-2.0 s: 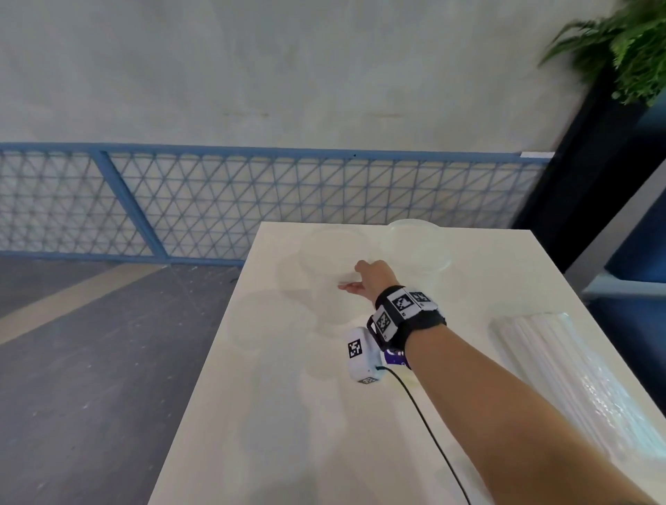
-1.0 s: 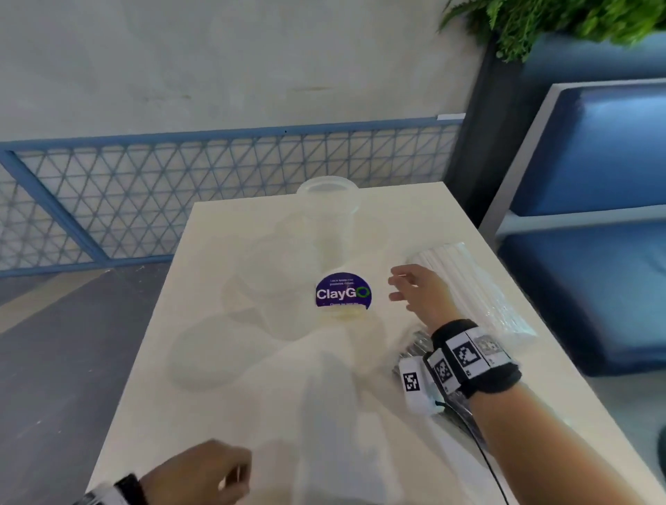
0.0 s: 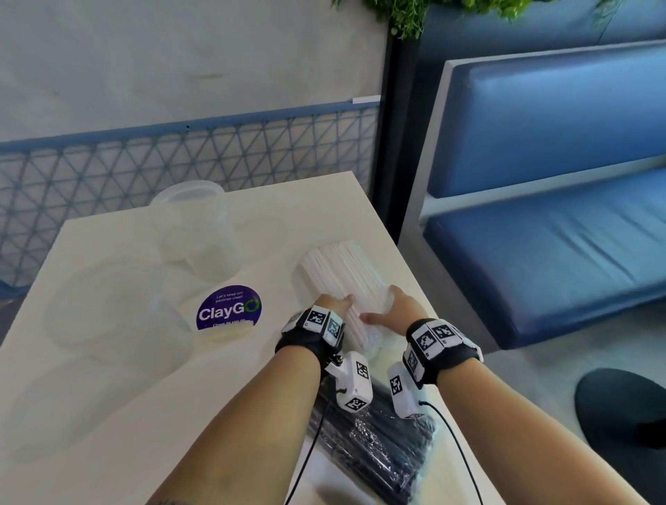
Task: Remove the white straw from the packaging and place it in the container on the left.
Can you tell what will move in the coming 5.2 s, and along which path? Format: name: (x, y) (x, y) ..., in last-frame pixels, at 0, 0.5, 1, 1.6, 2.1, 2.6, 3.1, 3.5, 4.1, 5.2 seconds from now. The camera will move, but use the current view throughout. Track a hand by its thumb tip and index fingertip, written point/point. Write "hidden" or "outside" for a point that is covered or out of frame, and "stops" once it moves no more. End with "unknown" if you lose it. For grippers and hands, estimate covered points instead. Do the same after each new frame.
clear plastic pack of white straws: (346, 288) (305, 251) (261, 266) (151, 397) (83, 422) (87, 409) (90, 408) (99, 407) (44, 429) (14, 419)
left hand: (358, 293)/(343, 312) (307, 267)/(280, 247) (244, 324)/(208, 273) (108, 406)/(106, 352) (79, 424)/(62, 383) (89, 400)/(74, 369) (95, 402)/(78, 367) (90, 417)/(66, 380) (55, 444)/(13, 401) (17, 443)/outside
right hand: (360, 316)/(391, 289) (312, 254)/(336, 243) (249, 277)/(249, 264) (169, 358)/(163, 331) (101, 352)/(99, 350) (92, 338)/(82, 340) (63, 346)/(107, 308) (72, 289)/(101, 259) (18, 332)/outside outside

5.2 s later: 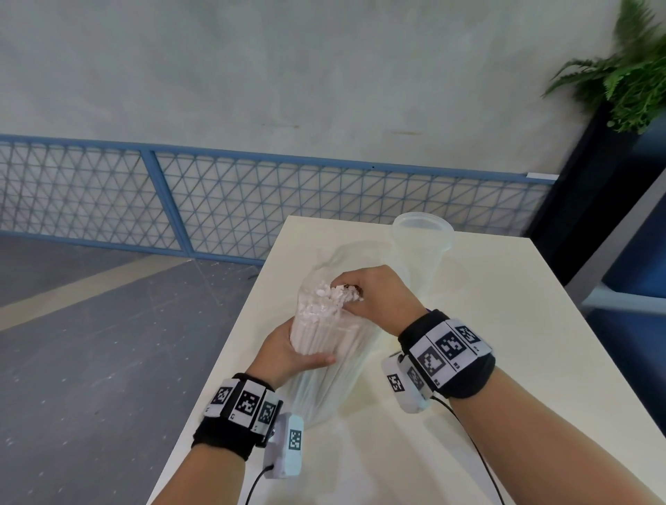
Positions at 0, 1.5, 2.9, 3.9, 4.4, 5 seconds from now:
clear plastic pack of white straws: (328, 344) (322, 347) (316, 337) (310, 330) stops
bunch of white wrapped straws: (341, 312) (349, 290) (355, 251) (381, 216) (422, 214) (423, 219)
left hand: (336, 361)/(325, 325) (340, 350)/(326, 321) (333, 327)/(317, 303) (327, 328)/(313, 307) (318, 322)/(306, 305) (319, 317)/(303, 304)
right hand: (338, 303)/(329, 285) (322, 276)/(342, 263) (314, 259)/(334, 245) (349, 216)/(354, 215) (408, 194)/(407, 199) (391, 221)/(403, 216)

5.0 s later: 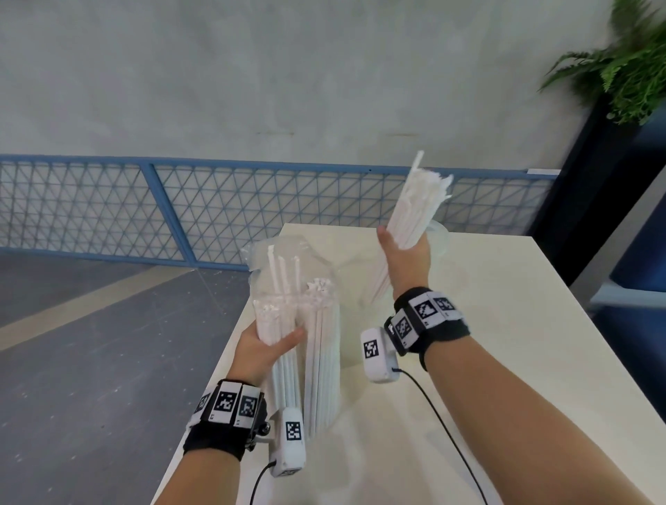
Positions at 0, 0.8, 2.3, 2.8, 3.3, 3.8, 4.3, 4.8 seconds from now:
clear plastic pack of white straws: (302, 344) (307, 349) (308, 360) (310, 359) (313, 363) (309, 355) (310, 352) (298, 342)
bunch of white wrapped straws: (406, 229) (390, 282) (390, 282) (390, 282) (390, 282) (390, 282) hidden hidden
bunch of white wrapped straws: hidden hidden (318, 311) (331, 289) (328, 273) (359, 230) (387, 224) (458, 196)
left hand: (309, 332)/(293, 317) (322, 362)/(308, 326) (316, 349)/(312, 334) (316, 348)/(311, 338) (320, 343)/(314, 334) (316, 341)/(309, 334) (307, 337)/(304, 321) (292, 328)/(284, 321)
right hand: (379, 229)/(392, 224) (302, 326)/(302, 290) (294, 315)/(312, 301) (317, 263)/(322, 261) (297, 294)/(309, 283) (330, 237)/(327, 247) (380, 205)/(375, 214) (448, 177)/(440, 187)

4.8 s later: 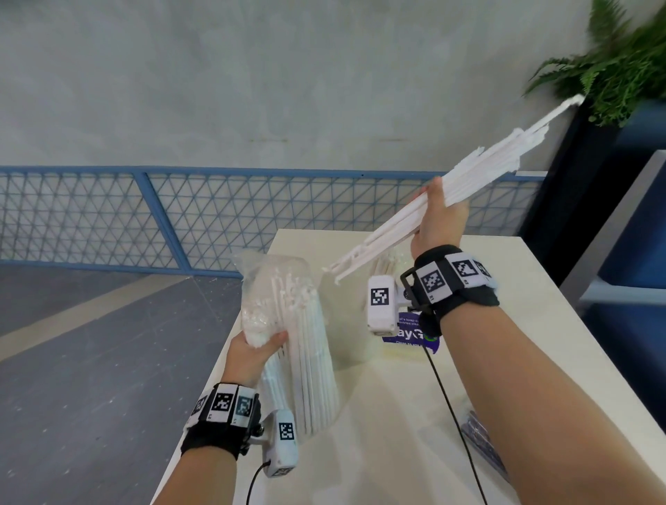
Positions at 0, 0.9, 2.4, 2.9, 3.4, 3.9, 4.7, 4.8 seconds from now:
bunch of white wrapped straws: (442, 198) (370, 266) hidden hidden hidden hidden hidden hidden
bunch of white wrapped straws: hidden hidden hidden (321, 341) (331, 303) (338, 294) (383, 266) (384, 268)
left hand: (286, 331)/(277, 323) (292, 338)/(287, 328) (318, 368)/(297, 316) (321, 359)/(293, 311) (320, 350)/(299, 309) (323, 347)/(302, 308) (309, 342)/(296, 316) (310, 341)/(295, 315)
right hand: (432, 180)/(426, 189) (343, 253)/(375, 221) (294, 342)/(305, 313) (303, 326)/(312, 321) (323, 256)/(324, 262) (314, 304)/(319, 293) (376, 239)/(381, 235) (378, 242)/(384, 239)

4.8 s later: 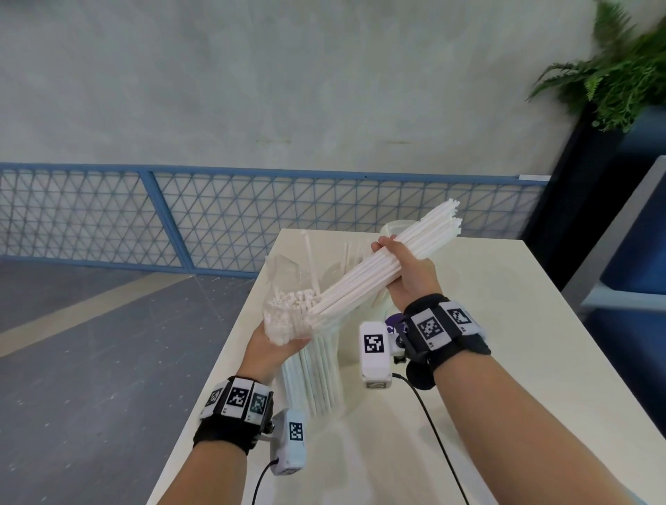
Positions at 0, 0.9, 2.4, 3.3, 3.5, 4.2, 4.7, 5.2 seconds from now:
bunch of white wrapped straws: hidden hidden hidden (334, 330) (341, 307) (362, 290) (392, 267) (431, 222)
left hand: (311, 338)/(297, 312) (309, 337)/(298, 314) (311, 342)/(301, 316) (317, 341)/(303, 315) (319, 338)/(304, 314) (324, 338)/(309, 318) (318, 337)/(303, 318) (312, 337)/(300, 317)
right hand: (380, 241)/(386, 238) (365, 246)/(386, 222) (331, 293)/(330, 287) (315, 301)/(321, 293) (333, 276)/(336, 260) (353, 260)/(355, 265) (415, 218)/(415, 226) (453, 169)/(448, 178)

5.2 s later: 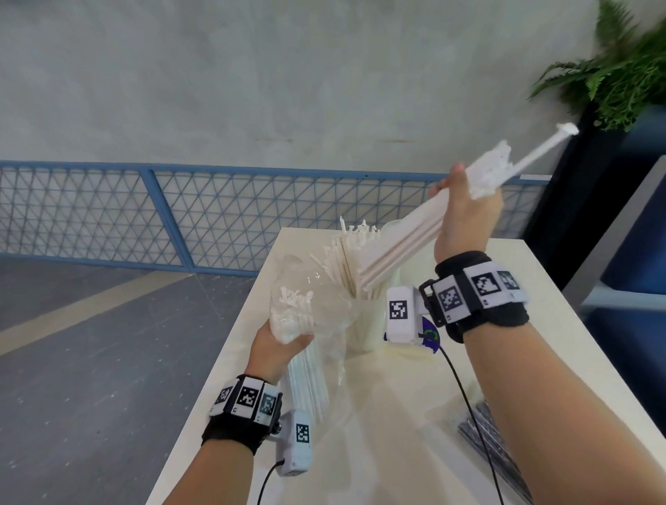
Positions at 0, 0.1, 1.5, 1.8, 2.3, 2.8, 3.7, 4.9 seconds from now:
clear plastic pack of white straws: (309, 342) (311, 341) (318, 357) stops
bunch of white wrapped straws: (432, 221) (412, 227) hidden hidden hidden hidden hidden hidden
bunch of white wrapped straws: hidden hidden hidden (327, 347) (340, 330) (371, 286) (433, 211) hidden
left hand: (312, 336)/(300, 316) (315, 335)/(303, 315) (335, 355)/(325, 319) (336, 360)/(327, 314) (327, 348)/(323, 324) (317, 342)/(314, 331) (312, 339)/(309, 330) (330, 343)/(321, 321)
right hand: (454, 167)/(449, 177) (415, 179)/(414, 188) (314, 347)/(320, 309) (308, 347)/(312, 319) (324, 306)/(326, 304) (388, 239)/(386, 241) (426, 185)/(421, 199) (318, 320)/(315, 310)

